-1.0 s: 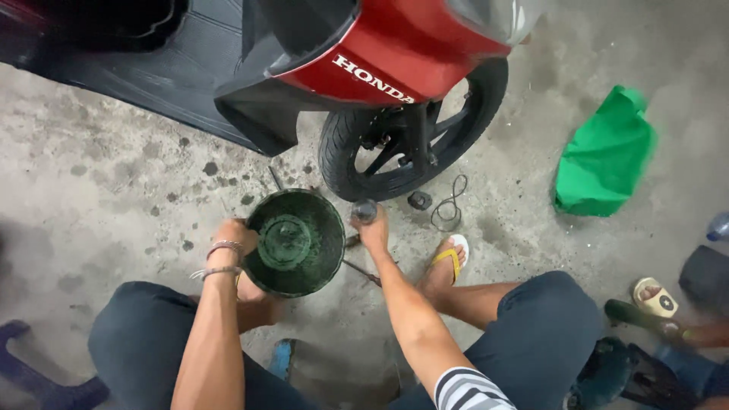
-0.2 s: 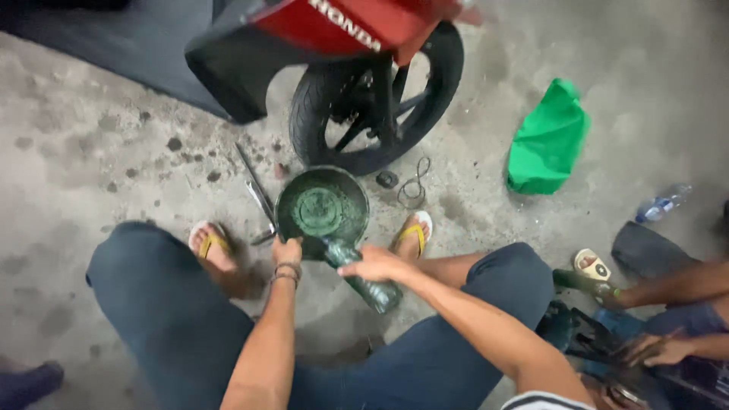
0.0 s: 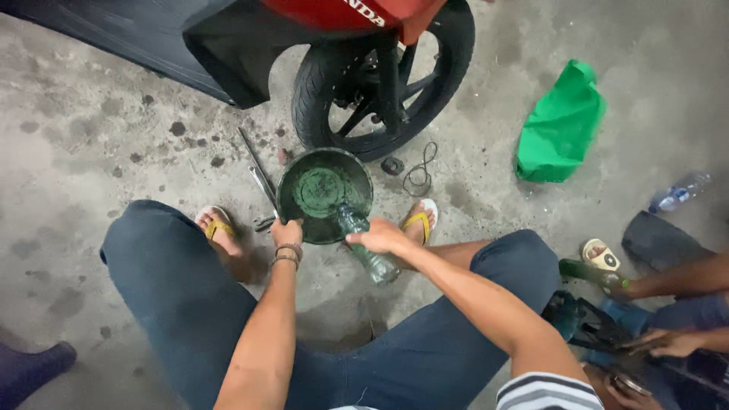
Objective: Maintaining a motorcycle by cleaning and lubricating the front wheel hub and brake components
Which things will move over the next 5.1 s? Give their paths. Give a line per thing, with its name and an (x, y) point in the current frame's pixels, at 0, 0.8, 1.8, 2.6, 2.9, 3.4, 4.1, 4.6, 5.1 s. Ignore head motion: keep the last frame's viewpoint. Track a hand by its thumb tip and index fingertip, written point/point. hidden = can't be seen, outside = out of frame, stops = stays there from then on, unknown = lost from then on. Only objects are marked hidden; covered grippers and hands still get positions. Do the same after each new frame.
dark green plastic basin: (325, 196) (324, 199) (325, 200) (322, 211) (348, 135) (352, 125) (296, 192) (264, 174) (302, 214)
small clear bottle of dark liquid: (367, 244) (372, 227) (371, 227) (377, 196) (378, 211) stops
left hand: (299, 221)/(292, 216) (295, 225)/(286, 210) (296, 225)/(285, 213) (266, 210)/(263, 195) (284, 183)/(287, 159) (294, 174)/(298, 124) (257, 162)/(255, 155) (207, 162)/(218, 138) (244, 202)/(248, 186)
right hand: (345, 244)/(367, 239) (365, 232)/(379, 226) (365, 236)/(383, 224) (366, 197)/(390, 188) (365, 213)/(385, 202) (347, 231)/(344, 227) (416, 175)/(427, 174) (422, 190)/(423, 188) (352, 245)/(353, 242)

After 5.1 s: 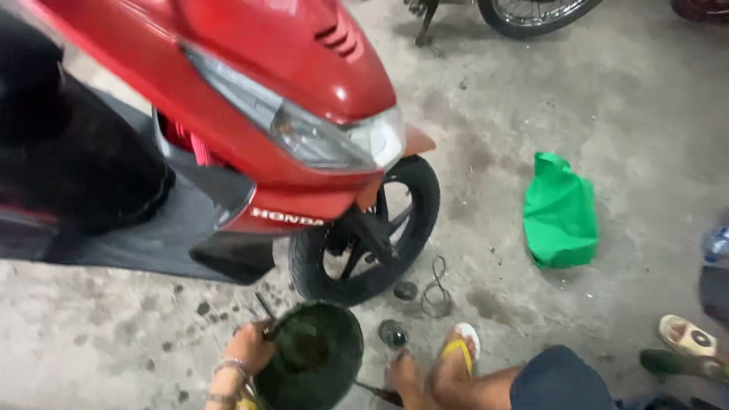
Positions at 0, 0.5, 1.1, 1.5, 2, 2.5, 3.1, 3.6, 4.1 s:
dark green plastic basin: (310, 355) (299, 364) (291, 404) (299, 398) (433, 262) (468, 266) (476, 259) stops
left hand: (268, 345)/(273, 327) (272, 334)/(276, 325) (268, 344)/(280, 333) (275, 339)/(272, 338) (280, 329)/(277, 280) (310, 314)/(312, 291) (299, 328)/(309, 289) (292, 292)/(287, 272) (315, 286)/(309, 268)
right hand: (396, 359)/(398, 355) outside (341, 333)/(335, 319) (354, 346)/(370, 325) (466, 278)/(479, 285) (463, 290)/(461, 299) (472, 259)/(484, 267) (410, 165)/(408, 153) (416, 183)/(434, 153)

